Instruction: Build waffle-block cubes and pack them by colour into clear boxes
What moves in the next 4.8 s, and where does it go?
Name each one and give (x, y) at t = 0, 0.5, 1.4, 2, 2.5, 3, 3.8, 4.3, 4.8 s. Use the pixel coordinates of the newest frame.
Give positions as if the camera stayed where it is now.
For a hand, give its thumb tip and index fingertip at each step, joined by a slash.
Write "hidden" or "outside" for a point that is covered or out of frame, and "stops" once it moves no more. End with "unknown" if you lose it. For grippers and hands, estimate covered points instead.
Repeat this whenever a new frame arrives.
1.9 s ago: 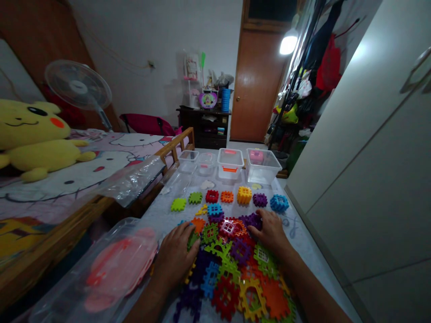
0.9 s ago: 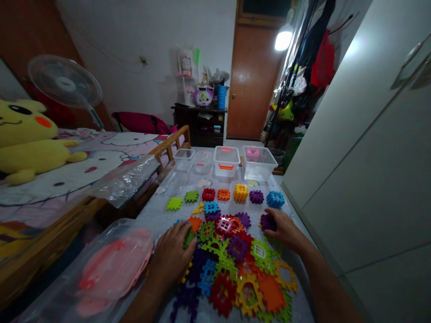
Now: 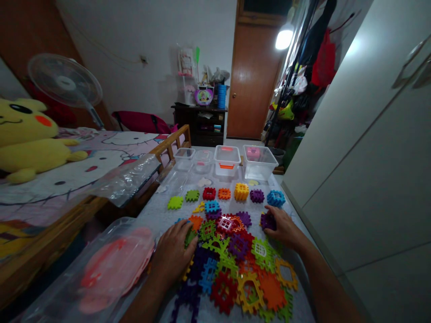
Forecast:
purple waffle block: (268, 221) (268, 221) (257, 191) stops
purple waffle block with arch opening: (238, 246) (238, 246) (238, 246) (238, 246) (239, 245) (247, 238) stops
purple waffle block: (244, 218) (244, 218) (244, 218) (244, 218) (244, 218) (244, 218) (252, 215) (249, 234) (249, 233)
right hand: (267, 229)/(264, 208) (268, 230)/(264, 208) (259, 197)/(253, 182) (258, 199)/(253, 181) (241, 262)/(236, 237) (249, 242)/(244, 225) (253, 223)/(249, 208) (250, 246)/(246, 230) (249, 245)/(243, 227)

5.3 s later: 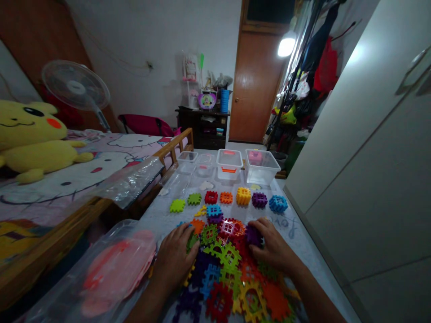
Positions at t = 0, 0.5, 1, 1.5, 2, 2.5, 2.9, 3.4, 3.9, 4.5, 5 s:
purple waffle block with arch opening: (253, 239) (262, 201) (259, 200) (259, 198) hidden hidden hidden hidden hidden hidden hidden
purple waffle block: (254, 234) (262, 197) stops
blue waffle block: (213, 210) (213, 210) (213, 210) (213, 210) (213, 210) (213, 210) (213, 210) (213, 210) (213, 212) (203, 222) (200, 221)
red waffle block with window: (228, 227) (228, 227) (228, 227) (228, 227) (228, 227) (228, 227) (228, 228) (239, 234) hidden hidden hidden
left hand: (195, 240)/(196, 229) (196, 240)/(195, 229) (195, 240)/(195, 229) (195, 241)/(195, 229) (196, 240)/(196, 229) (195, 239)/(197, 229) (195, 236)/(198, 227) (191, 235)/(197, 231) (188, 235)/(195, 230) (190, 235)/(195, 223) (182, 232)/(186, 220)
right hand: (255, 247)/(247, 227) (266, 207)/(260, 191) (262, 203)/(257, 190) (262, 203)/(258, 186) (268, 229)/(264, 222) (263, 228)/(259, 223) (227, 239)/(225, 224) (235, 243)/(231, 227) (219, 217)/(213, 213) (224, 218)/(215, 217) (201, 232)/(201, 219)

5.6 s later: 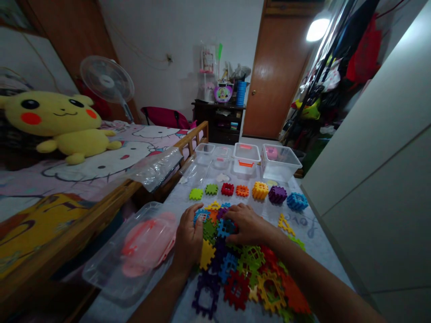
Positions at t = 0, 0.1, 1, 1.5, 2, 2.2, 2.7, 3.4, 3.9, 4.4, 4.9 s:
blue waffle block: (227, 227) (225, 227) (226, 228) (226, 233) (226, 231) (230, 228) (227, 231) (227, 227) (229, 227) (230, 227) (268, 207)
blue waffle block with window: (201, 215) (201, 215) (219, 206) (226, 229) (227, 227) (230, 225) (227, 227) (227, 223) (229, 223) (229, 223) (269, 204)
right hand: (225, 237)/(221, 219) (222, 228)/(219, 218) (222, 206)/(221, 204) (222, 242)/(225, 218) (227, 236)/(230, 221) (228, 234)/(233, 221) (228, 237)/(230, 223) (230, 234)/(229, 217) (228, 234)/(232, 218) (231, 233)/(232, 218) (267, 214)/(264, 198)

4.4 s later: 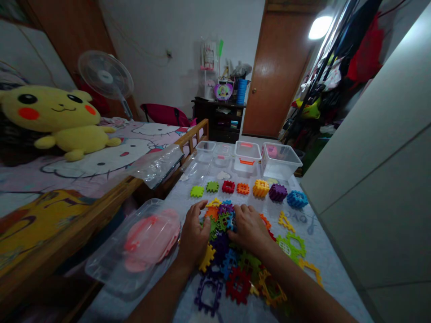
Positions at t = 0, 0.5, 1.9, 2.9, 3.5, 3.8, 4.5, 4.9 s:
blue waffle block: (231, 223) (269, 204) (298, 197) hidden hidden hidden hidden hidden
blue waffle block with window: (231, 220) (270, 202) (300, 195) stops
blue waffle block with window: (229, 263) (229, 263) (229, 263) (229, 263) (228, 257) (235, 236) (239, 236) (239, 236)
right hand: (232, 230)/(234, 215) (268, 211)/(265, 195) (305, 202)/(303, 183) (255, 246)/(247, 231) (235, 252)/(230, 250) (245, 234)/(243, 233) (235, 209)/(229, 204) (231, 210)/(227, 205)

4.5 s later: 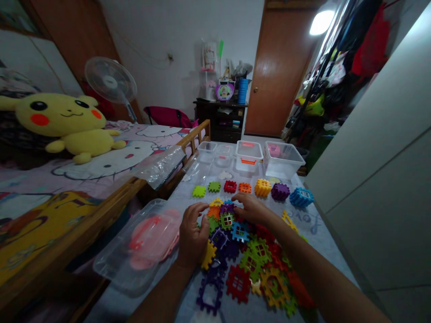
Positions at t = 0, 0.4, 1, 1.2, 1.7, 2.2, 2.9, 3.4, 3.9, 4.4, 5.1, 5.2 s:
blue waffle block with window: (240, 231) (240, 231) (240, 231) (240, 231) (240, 231) (240, 231) (239, 237) (239, 238) (279, 208) (303, 195) (304, 195) (306, 194)
blue waffle block: (228, 204) (231, 203) (228, 214) (232, 212) (257, 227) (258, 227) (244, 235) (243, 236) (279, 204) (304, 191) stops
left hand: (204, 216)/(208, 207) (204, 216)/(208, 207) (211, 218)/(216, 208) stops
right hand: (237, 209)/(231, 204) (233, 210)/(229, 204) (235, 213)/(231, 210) (244, 212)/(241, 210) (261, 222)/(261, 221) (256, 235)/(251, 217) (240, 246)/(238, 223) (241, 247)/(237, 221) (276, 213)/(276, 194) (305, 196)/(301, 183) (298, 199)/(295, 184) (280, 209)/(275, 195)

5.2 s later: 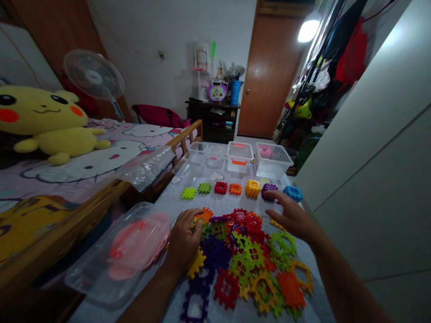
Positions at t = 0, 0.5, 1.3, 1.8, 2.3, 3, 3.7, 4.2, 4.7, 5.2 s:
red waffle block with window: (240, 216) (239, 220) (241, 216) (243, 216) (244, 216) (245, 222) (240, 224) (236, 223) (233, 223) (225, 186)
purple waffle block with window: hidden hidden (219, 219) (219, 219) (214, 216) (208, 222) stops
left hand: (199, 221)/(204, 213) (200, 221)/(206, 214) (210, 228)/(214, 224) (212, 229)/(214, 225) (205, 218)/(209, 216) (201, 219)/(206, 214) stops
right hand: (269, 209)/(264, 195) (235, 219)/(230, 220) (241, 223)/(237, 220) (248, 219)/(242, 208) (246, 217)/(242, 212) (246, 230)/(239, 225) (235, 236)/(232, 218) (238, 233)/(232, 213) (236, 234)/(231, 213) (226, 194)/(225, 180)

